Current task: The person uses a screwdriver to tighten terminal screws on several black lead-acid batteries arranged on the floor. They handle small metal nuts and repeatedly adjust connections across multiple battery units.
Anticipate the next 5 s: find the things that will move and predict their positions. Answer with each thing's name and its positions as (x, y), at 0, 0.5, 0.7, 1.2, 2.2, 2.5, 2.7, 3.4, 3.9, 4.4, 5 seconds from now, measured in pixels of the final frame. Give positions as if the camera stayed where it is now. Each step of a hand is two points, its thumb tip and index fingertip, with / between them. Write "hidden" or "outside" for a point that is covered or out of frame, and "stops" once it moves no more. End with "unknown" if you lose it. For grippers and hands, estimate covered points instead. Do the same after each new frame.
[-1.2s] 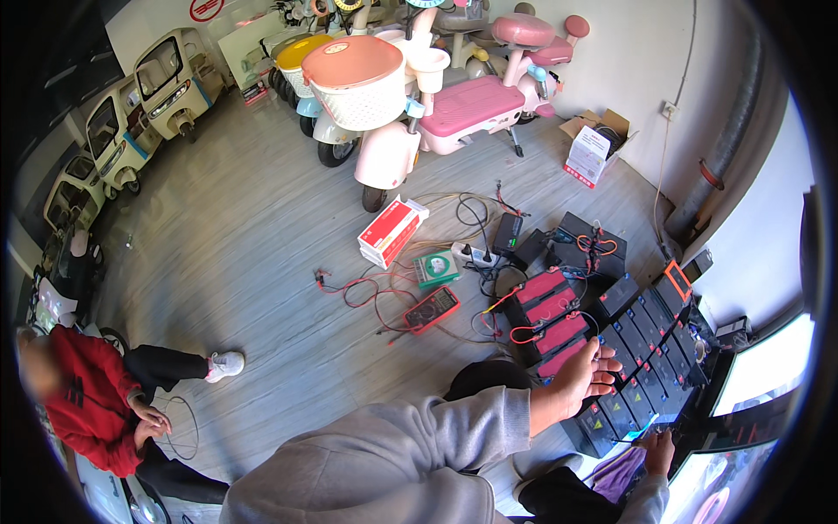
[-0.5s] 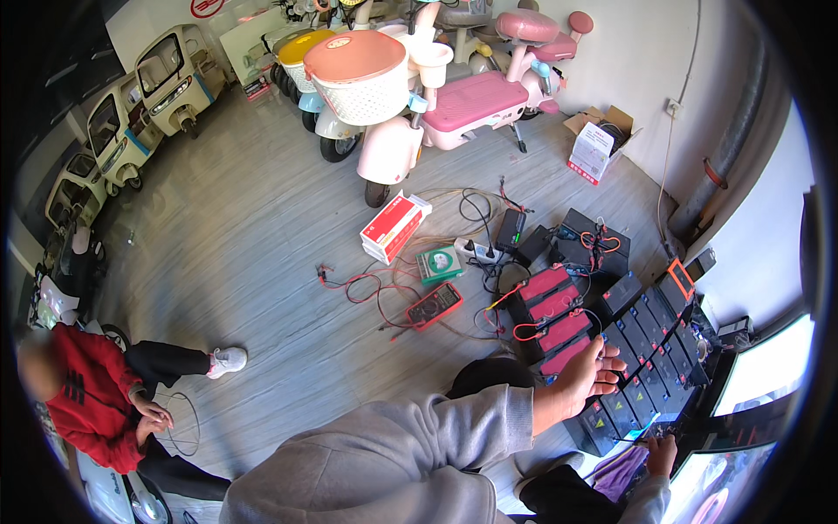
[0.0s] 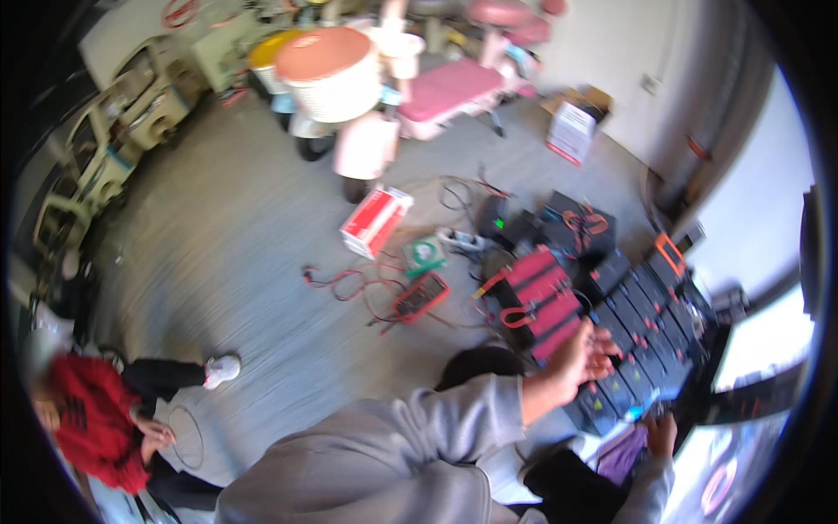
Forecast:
long screwdriver with brown handle: (652, 418) (639, 420) (634, 420) (708, 371) (633, 375) (627, 373) (622, 363) (642, 419) (617, 460) hidden hidden
small metal terminal screws and nuts: hidden (576, 329) (547, 295) (565, 307) hidden hidden hidden hidden hidden hidden hidden
left hand: (586, 319)/(606, 335) (571, 304)/(592, 322) (542, 280)/(566, 289) (570, 298)/(582, 291) (588, 280)/(605, 273) (582, 276)/(602, 270) (576, 271)/(595, 264) (568, 324)/(575, 334) (546, 369)/(537, 378) unknown
right hand: (650, 416)/(656, 413) (643, 417)/(650, 423) (644, 419)/(649, 423) (704, 404)/(701, 402) (602, 413)/(618, 406) (594, 410)/(615, 401) (585, 406)/(611, 398) (634, 438)/(634, 435) (610, 466)/(608, 466) unknown

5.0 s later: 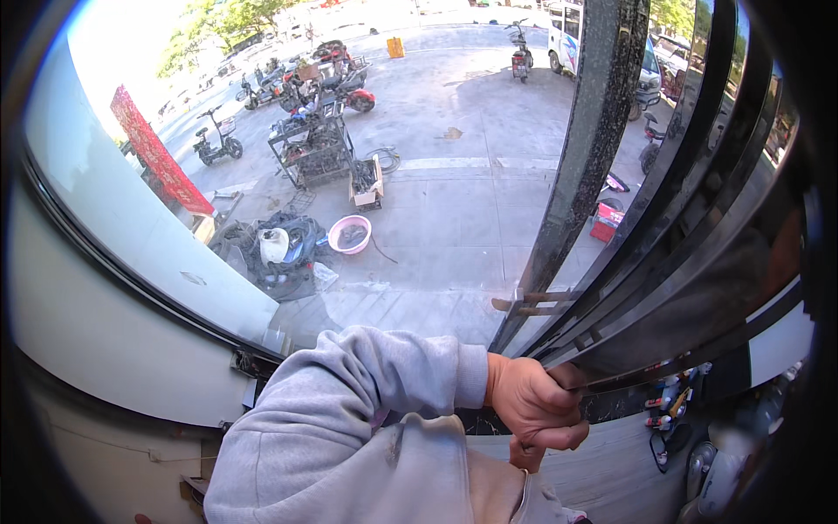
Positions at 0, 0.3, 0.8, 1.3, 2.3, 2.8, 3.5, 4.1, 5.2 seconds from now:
long screwdriver with brown handle: (539, 415) (533, 402) (509, 328) (524, 254) (484, 157) (475, 197) (464, 187) (427, 141) (403, 130)
black-framed glass door: (681, 262) (669, 217) (554, 105) (347, 126) (358, 310) stops
small metal terminal screws and nuts: hidden hidden hidden (392, 87) (449, 152) (477, 191) (451, 166) (429, 146) hidden
single small metal nut: hidden hidden hidden hidden hidden (470, 201) (464, 191) (429, 144) hidden
left hand: (571, 420)/(561, 421) (580, 324)/(580, 319) (520, 164)/(519, 165) (397, 95)/(390, 91) (447, 151)/(450, 152) (473, 193)/(476, 194) (480, 190)/(484, 191) (427, 146)/(429, 145) (392, 125)/(393, 126)
right hand: (516, 430)/(515, 429) (516, 410)/(519, 399) (496, 338)/(500, 340) (511, 256)/(512, 262) (479, 160)/(479, 162) (473, 199)/(474, 200) (463, 191)/(463, 190) (429, 143)/(428, 142) (402, 134)/(403, 136)

